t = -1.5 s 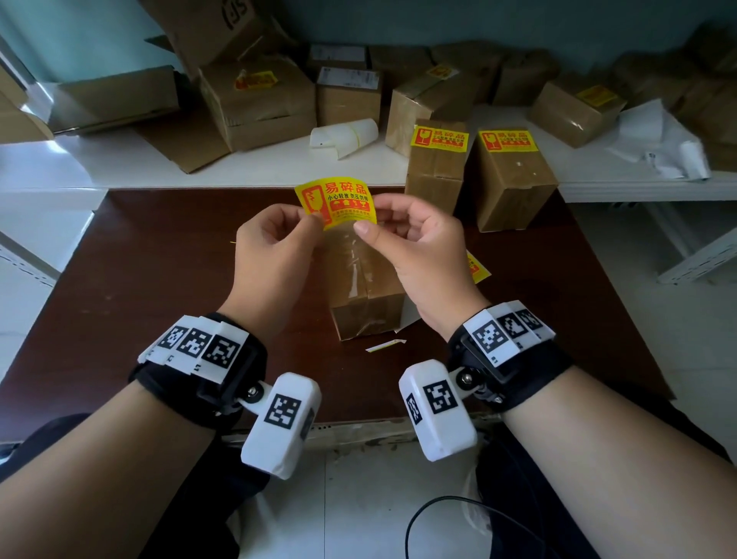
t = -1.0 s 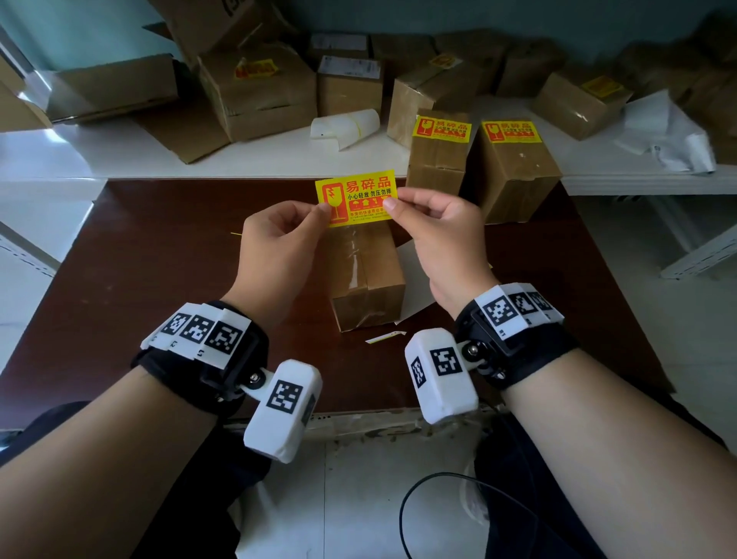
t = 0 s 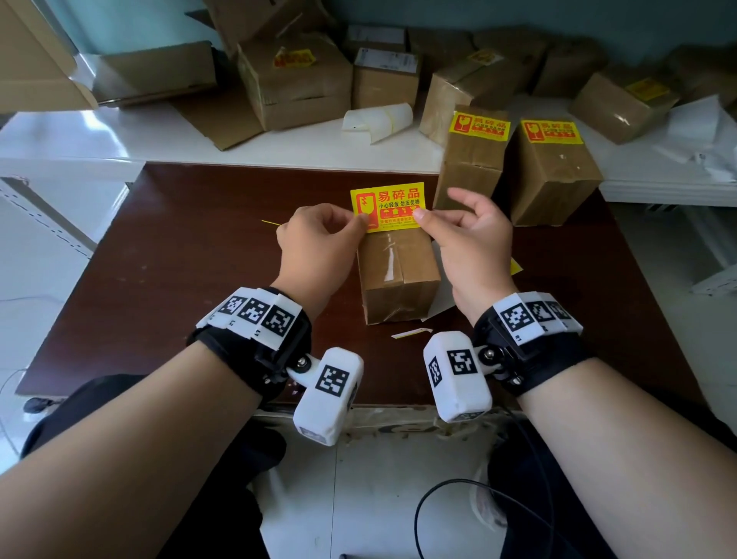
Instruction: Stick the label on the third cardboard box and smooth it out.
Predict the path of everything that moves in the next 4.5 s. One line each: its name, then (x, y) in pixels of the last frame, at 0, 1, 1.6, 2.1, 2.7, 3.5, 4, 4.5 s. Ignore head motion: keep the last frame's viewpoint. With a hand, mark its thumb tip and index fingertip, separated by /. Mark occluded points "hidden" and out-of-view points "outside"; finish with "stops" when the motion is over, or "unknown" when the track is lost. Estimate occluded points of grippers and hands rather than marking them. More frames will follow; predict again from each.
yellow fragile label: (388, 207) (389, 207) (390, 208) (390, 210) (388, 213) (421, 204) (419, 207) (406, 211)
small taped cardboard box: (396, 260) (396, 260) (396, 260) (396, 260) (396, 260) (413, 235) (414, 234) (401, 240)
left hand: (372, 202)/(368, 217) (365, 211)/(362, 230) (366, 210)/(361, 229) (373, 209)/(367, 222) (367, 213)/(347, 222) (406, 213)/(399, 205) (388, 185)/(400, 202) (374, 184)/(367, 230)
right hand: (416, 213)/(448, 193) (417, 212)/(438, 208) (415, 215)/(435, 209) (412, 217)/(433, 212) (409, 218)/(429, 210) (414, 201)/(426, 190) (441, 175)/(439, 187) (428, 176)/(423, 189)

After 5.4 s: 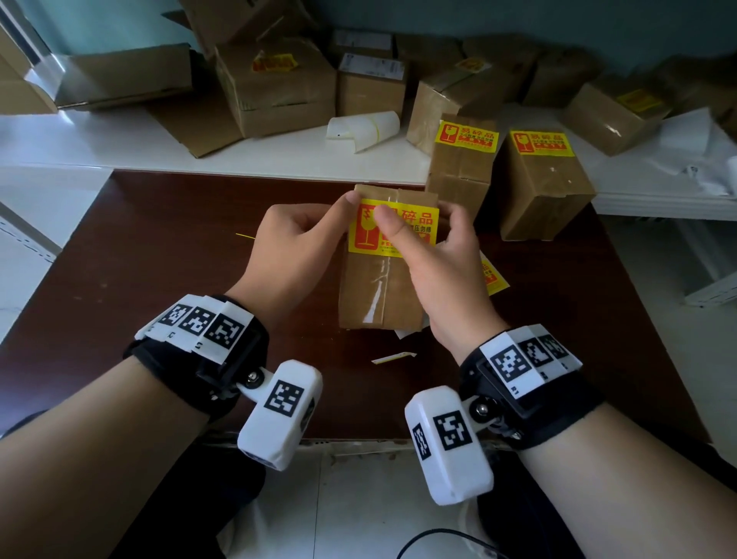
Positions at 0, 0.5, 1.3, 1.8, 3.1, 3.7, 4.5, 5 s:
yellow fragile label: (393, 228) (362, 219) (392, 207) (396, 210) (411, 218) (397, 215) stops
small taped cardboard box: (386, 258) (359, 249) (386, 236) (389, 239) (392, 245) (383, 241) (390, 238) (390, 239)
left hand: (352, 187)/(333, 243) (329, 177)/(306, 239) (355, 218)/(346, 192) (354, 229)/(351, 200) (366, 231)/(362, 201) (361, 226)/(355, 198) (363, 224)/(349, 189) (362, 232)/(347, 192)
right hand: (391, 204)/(419, 199) (394, 205)/(393, 189) (433, 190)/(409, 192) (417, 203)/(404, 211) (426, 192)/(427, 210) (392, 215)/(423, 206) (440, 189)/(432, 206) (431, 188)/(427, 207)

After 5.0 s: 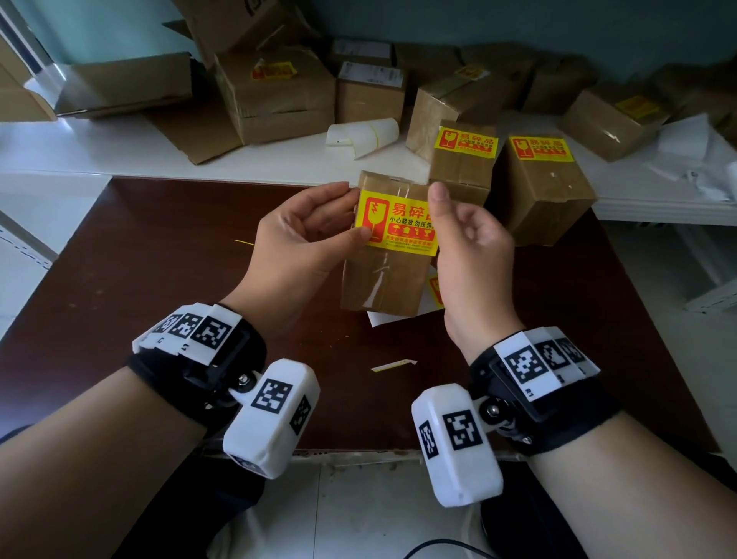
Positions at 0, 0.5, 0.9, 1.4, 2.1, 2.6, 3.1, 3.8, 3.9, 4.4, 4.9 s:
yellow fragile label: (397, 224) (372, 230) (372, 214) (359, 209) (403, 228) (390, 234) (386, 233) (394, 229) (392, 230) (392, 229) (376, 232)
small taped cardboard box: (389, 244) (369, 253) (368, 243) (358, 242) (386, 261) (372, 264) (369, 271) (380, 265) (377, 265) (379, 273) (372, 280)
left hand: (361, 238)/(346, 198) (342, 201)/(326, 205) (348, 220)/(336, 205) (355, 223)/(335, 203) (370, 236)/(369, 210) (368, 243)/(365, 213) (344, 225)/(348, 223) (349, 231)/(354, 218) (355, 232)/(354, 216) (374, 250)/(355, 222) (338, 232)/(360, 265)
right hand: (430, 193)/(427, 212) (391, 215)/(404, 217) (386, 223)/(398, 208) (378, 239)/(391, 210) (428, 212)/(437, 210) (412, 218)/(429, 226) (386, 220)/(418, 210) (409, 214)/(431, 204) (427, 208)/(430, 204) (400, 226)/(429, 205) (416, 236)/(404, 244)

